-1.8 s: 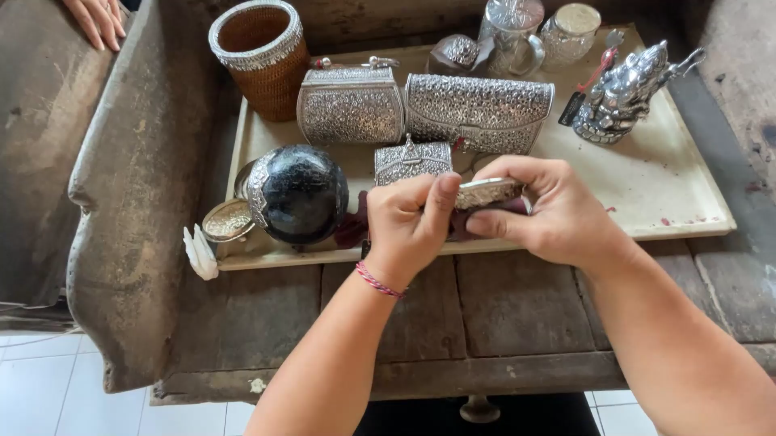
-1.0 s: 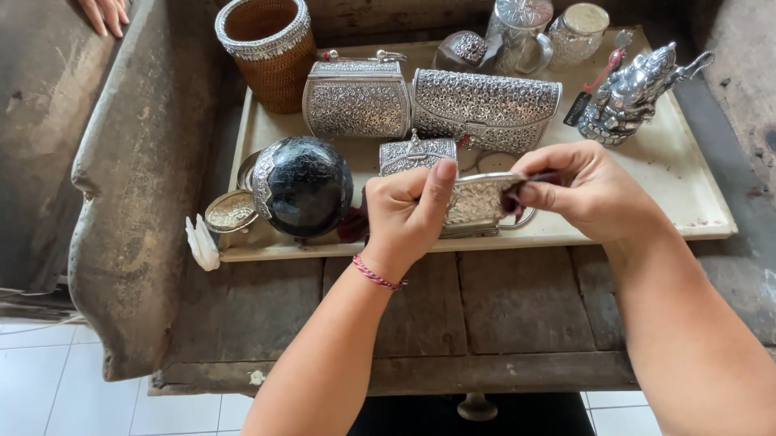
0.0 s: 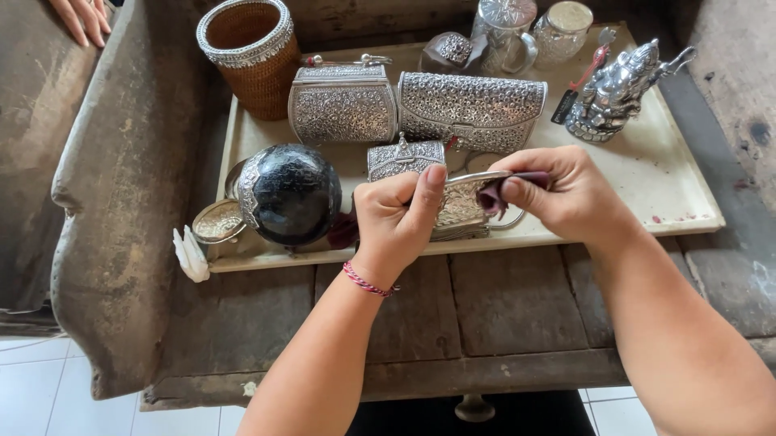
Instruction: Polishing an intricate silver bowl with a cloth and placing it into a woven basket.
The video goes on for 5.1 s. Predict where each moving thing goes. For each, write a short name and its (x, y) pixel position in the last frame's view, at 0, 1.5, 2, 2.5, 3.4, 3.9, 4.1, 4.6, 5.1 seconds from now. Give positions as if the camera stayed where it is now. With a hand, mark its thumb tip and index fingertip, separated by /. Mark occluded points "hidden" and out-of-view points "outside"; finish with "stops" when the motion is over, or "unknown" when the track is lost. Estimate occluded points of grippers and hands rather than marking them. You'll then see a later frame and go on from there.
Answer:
embossed silver bowl: (461, 201) (457, 213) (454, 216) (447, 217) (443, 228) (438, 220) (442, 210) (438, 209) (459, 204)
maroon polishing cloth: (502, 190) (511, 195) (514, 202) (496, 201) (467, 222) (454, 213) (476, 206) (475, 201) (506, 188)
left hand: (436, 168)/(421, 224) (427, 179)/(407, 230) (422, 179)/(399, 228) (417, 180)/(395, 226) (420, 183)/(404, 231) (404, 181)/(397, 224) (392, 180)/(386, 214) (392, 182)/(390, 212) (432, 173)/(414, 215)
right hand: (493, 187)/(482, 184) (497, 201)/(494, 181) (497, 196)/(484, 192) (486, 207)/(480, 209) (468, 211)/(460, 218) (450, 208)/(445, 210) (474, 193)/(466, 205) (465, 198)/(454, 193) (507, 179)/(498, 179)

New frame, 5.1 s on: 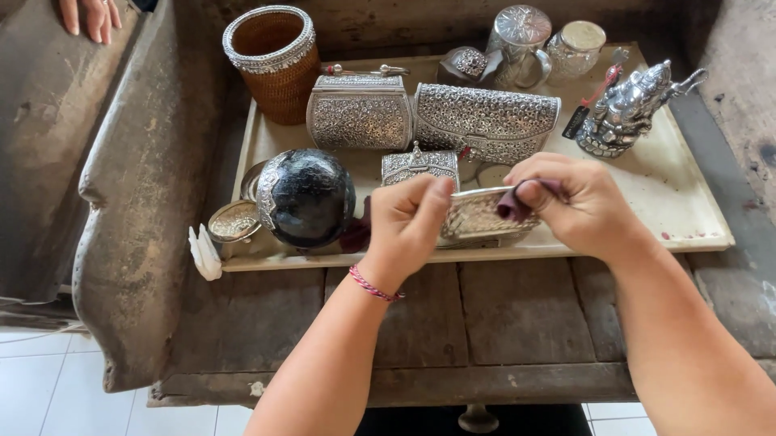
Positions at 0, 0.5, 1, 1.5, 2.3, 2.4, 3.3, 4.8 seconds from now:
embossed silver bowl: (473, 214) (478, 219) (491, 215) (481, 209) (482, 213) (482, 213) (489, 221) (477, 211)
maroon polishing cloth: (518, 200) (504, 189) (525, 195) (528, 189) (532, 203) (517, 209) (525, 194) (502, 200)
left hand: (447, 182)/(428, 224) (456, 189)/(439, 228) (468, 200)/(444, 235) (457, 189)/(441, 228) (497, 217)/(472, 223) (489, 220)/(473, 228) (479, 219)/(469, 226) (448, 194)/(440, 228)
right hand: (520, 191)/(510, 191) (503, 192)/(500, 150) (517, 200)/(504, 164) (519, 201)/(507, 162) (494, 215)/(483, 180) (504, 203)/(494, 187) (485, 200)/(495, 185) (478, 207)/(502, 152)

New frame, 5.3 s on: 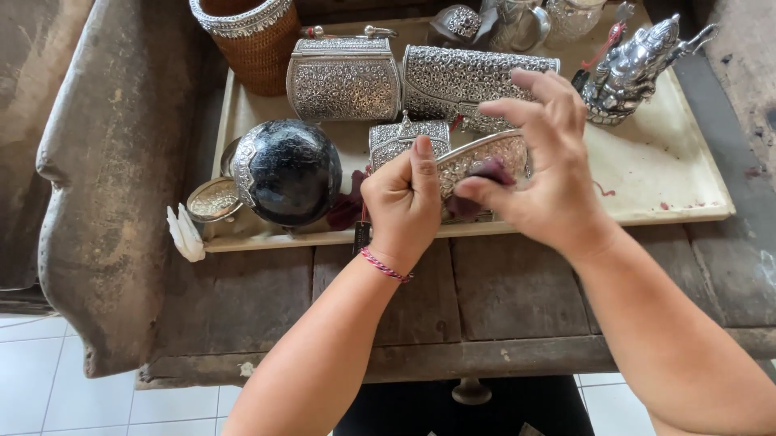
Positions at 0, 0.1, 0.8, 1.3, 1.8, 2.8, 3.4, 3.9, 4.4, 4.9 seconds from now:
embossed silver bowl: (473, 167) (472, 168) (467, 190) (462, 179) (473, 191) (468, 184) (465, 183) (462, 180) (457, 174) (456, 171)
maroon polishing cloth: (483, 180) (479, 181) (518, 173) (518, 163) (506, 181) (520, 172) (519, 169) stops
left hand: (423, 147)/(424, 193) (423, 149)/(420, 197) (432, 159)/(410, 205) (411, 147)/(396, 197) (462, 168)/(434, 201) (424, 149)/(408, 201) (423, 147)/(406, 198) (420, 143)/(404, 195) (412, 137)/(395, 189) (404, 135)/(388, 188)
right hand: (458, 188)/(484, 112) (462, 185)/(490, 105) (509, 168)/(524, 99) (512, 153)/(516, 136) (513, 165)/(514, 163) (514, 167)/(520, 122) (510, 163)/(520, 108) (510, 168)/(519, 101) (513, 166)/(532, 100) (512, 169)/(528, 96)

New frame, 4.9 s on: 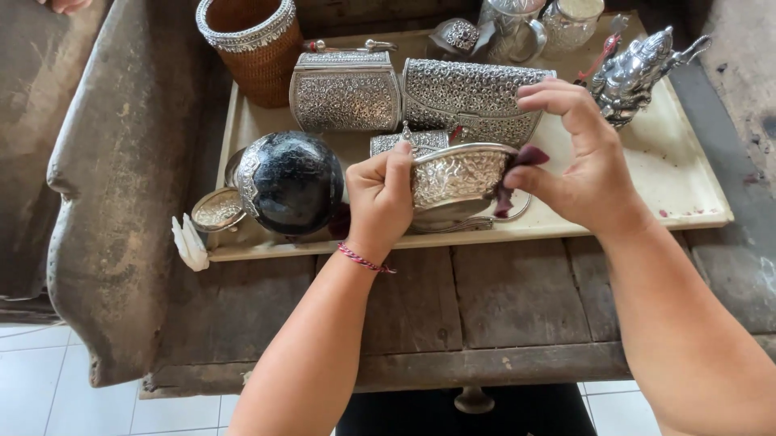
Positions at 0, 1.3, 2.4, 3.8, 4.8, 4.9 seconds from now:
embossed silver bowl: (456, 180) (485, 208) (462, 212) (455, 207) (441, 194) (439, 191)
maroon polishing cloth: (515, 176) (537, 204) (512, 210) (508, 205) (498, 190) (501, 190)
left hand: (404, 146)/(388, 197) (466, 184)/(476, 202) (429, 170)/(406, 221) (410, 169)/(390, 214) (388, 163)/(388, 198) (382, 158)/(387, 192)
right hand: (510, 179)/(525, 108) (530, 205)/(523, 201) (510, 220)/(514, 173) (505, 208)/(499, 162) (489, 204)/(496, 167) (492, 199)/(501, 162)

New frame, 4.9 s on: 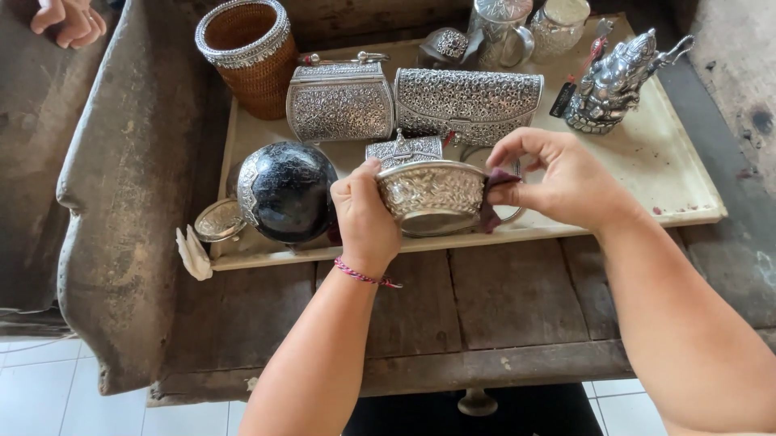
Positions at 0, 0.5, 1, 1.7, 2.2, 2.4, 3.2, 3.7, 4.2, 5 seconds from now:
embossed silver bowl: (432, 196) (437, 198) (439, 196) (464, 222) (445, 205) (453, 201) (469, 212) (466, 193) (458, 203) (464, 210)
maroon polishing cloth: (493, 194) (489, 205) (489, 201) (493, 222) (503, 198) (514, 191) (503, 204) (526, 136) (499, 186) (478, 200)
left hand: (376, 166)/(381, 199) (378, 167)/(389, 201) (381, 167)/(390, 206) (436, 190)/(417, 235) (392, 171)/(380, 215) (406, 167)/(401, 209) (442, 180)/(421, 227) (406, 158)/(392, 212) (420, 167)/(407, 220) (435, 177)/(415, 228)
right hand: (485, 203)/(492, 166) (478, 223)/(478, 177) (484, 216)/(483, 176) (485, 229)/(479, 182) (498, 201)/(488, 187) (508, 194)/(499, 180) (494, 207)/(495, 194) (545, 127)/(546, 127) (497, 202)/(501, 142) (475, 213)/(465, 159)

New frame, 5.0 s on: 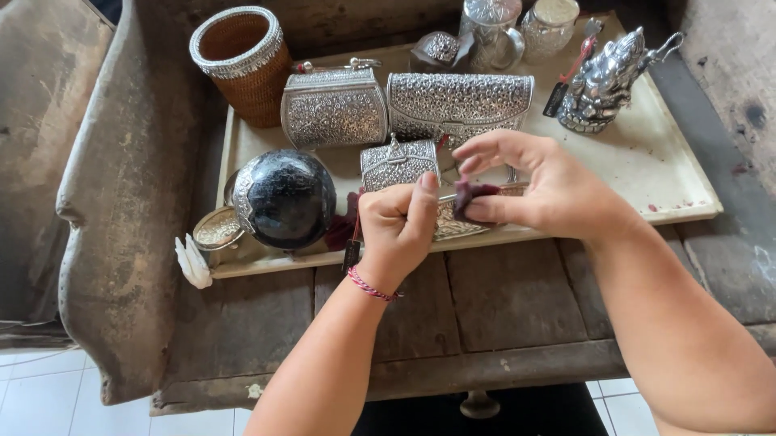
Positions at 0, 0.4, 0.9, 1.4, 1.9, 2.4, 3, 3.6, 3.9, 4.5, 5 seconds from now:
embossed silver bowl: (458, 212) (458, 189) (461, 188) (451, 202) (452, 201) (449, 198) (449, 211) (466, 213) (464, 209) (454, 203) (453, 193)
maroon polishing cloth: (473, 201) (448, 204) (450, 192) (471, 178) (494, 177) (507, 171) (468, 174) (470, 196) (488, 188) (488, 178) (479, 186)
left hand: (429, 179)/(411, 230) (410, 163)/(403, 216) (407, 164)/(398, 217) (411, 165)/(409, 223) (400, 167)/(388, 216) (397, 160)/(381, 208) (442, 179)/(404, 222) (453, 186)/(416, 228) (440, 179)/(413, 231) (418, 167)/(400, 225) (406, 155)/(396, 218)
right hand: (470, 214)/(459, 161) (440, 224)/(439, 153) (444, 213)/(445, 137) (462, 186)/(458, 175) (492, 190)/(483, 178) (507, 180)/(498, 175) (467, 190)/(462, 175) (465, 208)/(469, 205) (483, 204)/(483, 198) (484, 189)/(481, 176) (478, 195)/(471, 164)

